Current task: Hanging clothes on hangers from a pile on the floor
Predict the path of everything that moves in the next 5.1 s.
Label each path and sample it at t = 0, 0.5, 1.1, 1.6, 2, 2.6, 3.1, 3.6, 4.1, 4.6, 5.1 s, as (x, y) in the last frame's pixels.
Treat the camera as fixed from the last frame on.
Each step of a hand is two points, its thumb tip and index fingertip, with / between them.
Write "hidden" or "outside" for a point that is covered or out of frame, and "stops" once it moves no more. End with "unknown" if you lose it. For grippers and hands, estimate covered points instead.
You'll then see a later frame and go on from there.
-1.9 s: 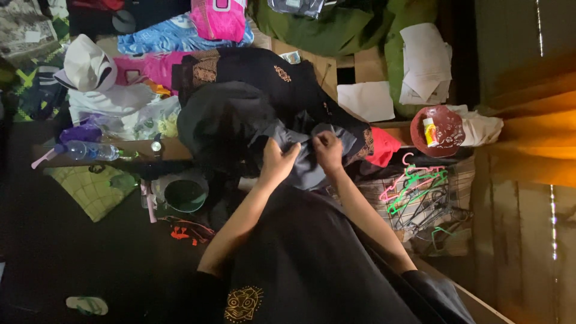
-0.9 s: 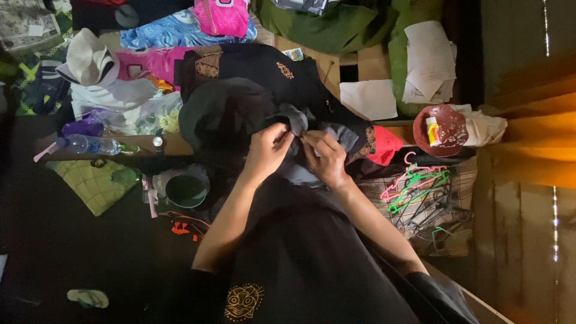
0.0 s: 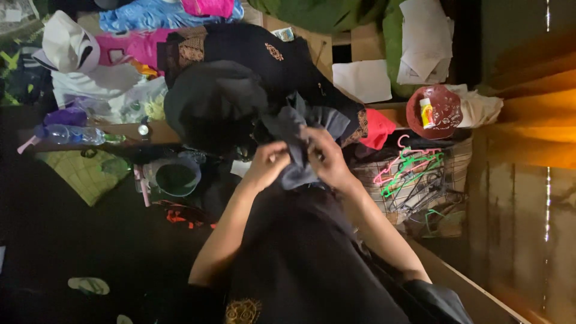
dark grey trousers: (299, 148) (300, 219) (295, 241) (303, 250) (305, 255) (331, 230) (333, 241) (327, 217) (320, 183) (328, 178) (325, 180)
plain black garment: (218, 103) (218, 103) (218, 103) (218, 103) (218, 103) (218, 103) (218, 103) (218, 103) (231, 112) (223, 105) (226, 97)
left hand: (290, 151)/(294, 151) (295, 234)/(296, 226) (268, 249)/(266, 249) (266, 253)/(256, 238) (277, 245)/(276, 236) (304, 249)/(315, 241) (318, 230)/(316, 214) (292, 163)/(286, 167) (283, 157)/(279, 154) (235, 127)/(231, 118) (230, 103)/(228, 101)
right hand: (309, 149)/(305, 133) (306, 229)/(294, 213) (329, 282)/(331, 270) (334, 282)/(329, 274) (344, 274)/(335, 264) (365, 265)/(358, 253) (351, 256)/(352, 248) (349, 245)/(351, 230) (335, 212)/(335, 202) (345, 199)/(349, 188) (346, 200)/(350, 189)

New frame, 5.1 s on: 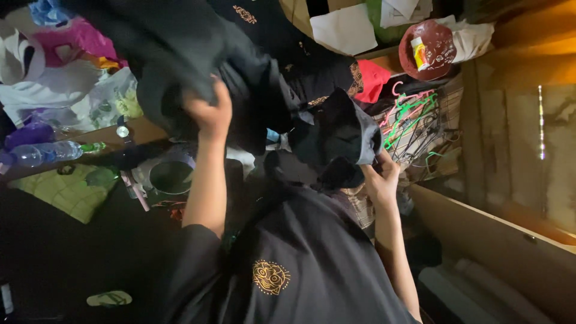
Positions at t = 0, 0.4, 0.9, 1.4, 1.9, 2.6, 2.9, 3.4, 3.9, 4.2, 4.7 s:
dark grey trousers: (335, 142) (342, 150) (335, 172) (343, 164) (346, 183) (340, 170) (346, 161) (349, 156) (332, 158) (344, 162) (347, 157)
plain black garment: (207, 72) (219, 95) stops
left hand: (215, 78)/(211, 76) (255, 145)/(240, 127) (355, 176)/(345, 175) (260, 169)/(262, 158) (372, 218)/(352, 183) (341, 162)/(354, 167) (341, 159)/(347, 154) (341, 159)/(359, 154) (304, 158)/(313, 153) (352, 175)/(346, 167) (347, 174)/(344, 173)
right hand: (361, 158)/(363, 146) (368, 167)/(372, 157) (359, 190)/(361, 175) (432, 168)/(425, 164) (379, 182)/(378, 164) (357, 178)/(354, 171) (364, 172)/(373, 159) (348, 175)/(349, 160) (360, 160)/(359, 158) (352, 160)/(351, 160) (352, 171)/(354, 168)

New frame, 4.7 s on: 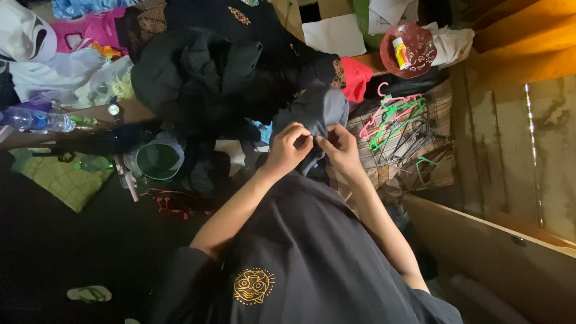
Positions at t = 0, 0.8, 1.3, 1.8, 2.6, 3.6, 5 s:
dark grey trousers: (312, 121) (298, 137) (300, 143) (310, 143) (316, 141) (312, 145) (303, 132)
left hand: (311, 136)/(306, 134) (274, 112)/(270, 111) (280, 131)/(281, 127) (307, 147)/(299, 145) (310, 136)/(307, 133) (265, 161)/(259, 153) (231, 104)/(224, 96)
right hand: (319, 138)/(321, 136) (304, 158)/(310, 156) (320, 163)/(323, 158) (319, 155)/(328, 128) (318, 147)/(317, 138) (357, 155)/(357, 145) (373, 154)/(369, 147)

